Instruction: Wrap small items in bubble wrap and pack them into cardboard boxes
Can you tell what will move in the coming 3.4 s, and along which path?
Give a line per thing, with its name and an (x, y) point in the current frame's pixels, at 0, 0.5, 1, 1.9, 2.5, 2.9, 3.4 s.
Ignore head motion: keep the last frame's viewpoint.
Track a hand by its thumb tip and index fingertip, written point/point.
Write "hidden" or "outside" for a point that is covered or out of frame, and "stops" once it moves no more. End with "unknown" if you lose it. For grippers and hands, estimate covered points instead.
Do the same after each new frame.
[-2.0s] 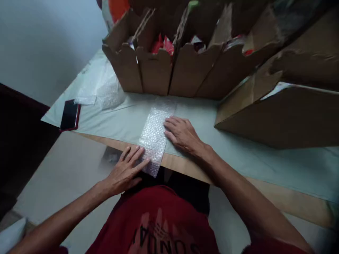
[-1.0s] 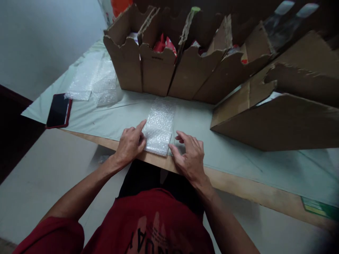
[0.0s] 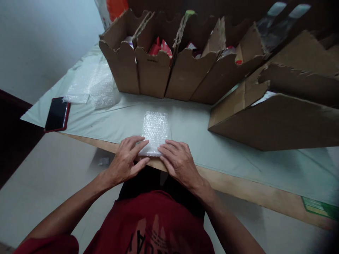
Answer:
bubble wrap sheet: (155, 134) (156, 135) (153, 139) outside outside outside outside
cardboard box with white carton: (276, 113) (276, 113) (276, 113) (276, 113) (307, 120) outside (305, 119)
left hand: (146, 154)/(150, 142) (147, 146)/(151, 135) (145, 143)/(145, 132) (272, 131)/outside (281, 112)/(301, 109) (278, 117)/(319, 77) (275, 136)/(260, 111)
right hand: (163, 156)/(157, 151) (162, 152)/(158, 144) (164, 148)/(158, 142) outside unknown

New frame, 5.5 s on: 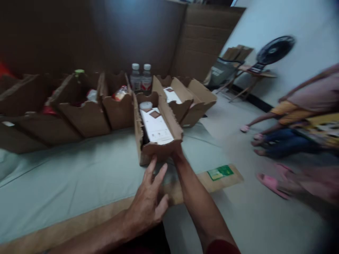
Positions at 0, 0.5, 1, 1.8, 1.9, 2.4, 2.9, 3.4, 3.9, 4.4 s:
bubble wrap sheet: hidden hidden (148, 101) (140, 85) (140, 85) hidden hidden hidden hidden hidden
cardboard box with white carton: hidden hidden (144, 123) (145, 91) stops
cardboard box with cracker packet: (118, 102) (118, 102) (118, 102) (118, 102) (118, 102) (113, 100) (110, 122) (154, 150) (143, 132) (143, 130)

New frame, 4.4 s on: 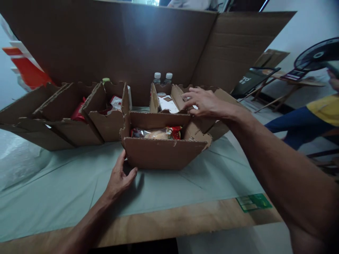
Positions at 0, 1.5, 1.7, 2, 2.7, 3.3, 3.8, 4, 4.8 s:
cardboard box with cracker packet: (164, 142) (185, 141) (173, 141) stops
bubble wrap sheet: (22, 166) (22, 166) (22, 166) (22, 166) (71, 224) (106, 194) (100, 201) (102, 191) (100, 195)
left hand: (135, 166)/(130, 148) (148, 172)/(141, 144) (90, 183)/(96, 171) (39, 163)/(4, 151) outside/(56, 209) (77, 230)/(85, 193) (73, 239)/(92, 215) (72, 233)/(82, 209) (86, 220)/(96, 203)
right hand: (181, 104)/(187, 107) (193, 168)/(196, 159) unknown

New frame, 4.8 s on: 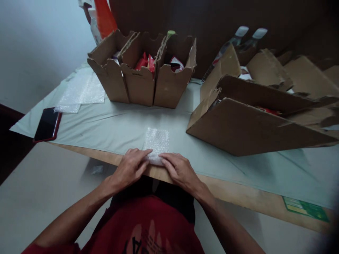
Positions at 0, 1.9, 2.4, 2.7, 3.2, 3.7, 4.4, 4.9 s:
cardboard box with cracker packet: (252, 119) (286, 117) (274, 113) (286, 103) (260, 128) (238, 133) (229, 116) (225, 96)
bubble wrap sheet: (156, 147) hidden (281, 128) (305, 116) (290, 144) (265, 153) (224, 126) (207, 115)
left hand: (146, 160)/(153, 151) (228, 117)/(232, 119) (219, 122)/(241, 120) (214, 124)/(232, 87) (201, 147)/(192, 126) (181, 137)/(179, 115) (200, 132)/(191, 113) (188, 112)/(185, 103)

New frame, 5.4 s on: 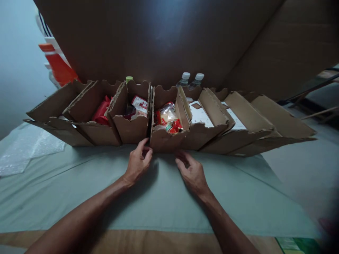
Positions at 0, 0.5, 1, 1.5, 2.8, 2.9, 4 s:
cardboard box with cracker packet: (168, 121) (168, 99) stops
cardboard box with dark red packet: (131, 115) (131, 115) (131, 135) (173, 147) stops
bubble wrap sheet: (21, 152) (21, 152) (21, 152) (21, 152) (21, 152) (21, 152) (17, 209)
left hand: (152, 150)/(150, 138) (127, 205)/(135, 196) (83, 229)/(95, 218) (107, 208)/(95, 172) (91, 199)/(95, 183) (79, 206)/(82, 190) (21, 229)/(49, 200)
right hand: (177, 158)/(174, 150) (143, 137)/(142, 116) (138, 158)/(137, 159) (215, 236)/(234, 196) unknown

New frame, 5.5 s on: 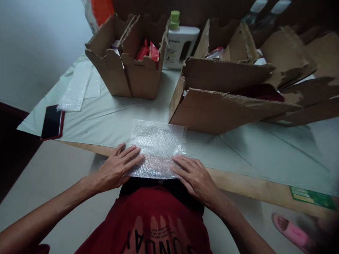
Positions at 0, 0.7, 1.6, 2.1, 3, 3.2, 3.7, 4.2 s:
bubble wrap sheet: (157, 150) (159, 153) (139, 147) (141, 145) (143, 139) (144, 138) (139, 143) (149, 165)
left hand: (129, 171)/(144, 157) (134, 147)/(133, 135) (129, 163)/(126, 165) (129, 168)/(132, 150) (130, 155)/(140, 147) (136, 141)/(140, 133) (136, 156)/(138, 147) (150, 166)/(152, 153)
right hand: (178, 173)/(169, 167) (178, 148)/(180, 139) (144, 181)/(137, 164) (148, 164)/(139, 160) (149, 155)/(145, 153) (151, 150)/(148, 142) (151, 149)/(145, 143) (159, 175)/(160, 148)

